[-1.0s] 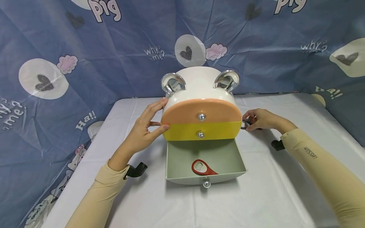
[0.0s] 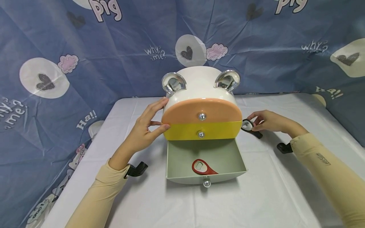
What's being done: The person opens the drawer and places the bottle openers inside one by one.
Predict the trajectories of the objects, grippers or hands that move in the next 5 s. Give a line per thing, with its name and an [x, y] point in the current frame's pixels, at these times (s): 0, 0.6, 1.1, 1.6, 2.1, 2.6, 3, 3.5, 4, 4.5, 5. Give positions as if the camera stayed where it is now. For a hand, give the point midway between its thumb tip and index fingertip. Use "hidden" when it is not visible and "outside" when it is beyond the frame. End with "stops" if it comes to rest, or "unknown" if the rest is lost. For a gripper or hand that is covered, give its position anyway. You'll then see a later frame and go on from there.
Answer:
black bottle opener: [251, 128] [255, 127] [260, 125] [263, 125] [260, 129] [252, 136] [244, 143] [237, 147] [232, 151] [231, 152] [203, 159]
right hand: [245, 125] [251, 123] [257, 121] [261, 122] [259, 125] [249, 132] [242, 139] [233, 144] [229, 148] [225, 148] [225, 148]

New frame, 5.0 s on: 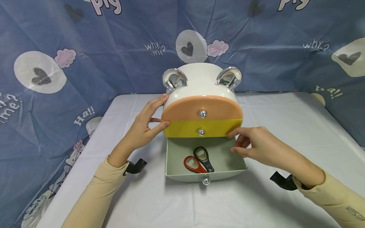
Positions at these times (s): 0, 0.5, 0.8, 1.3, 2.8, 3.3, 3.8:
pale green drawer: [205, 160] [205, 160] [205, 160] [205, 160] [205, 160] [204, 157] [202, 151]
right hand: [226, 146] [228, 145] [225, 150] [214, 177] [201, 188] [199, 181] [198, 170]

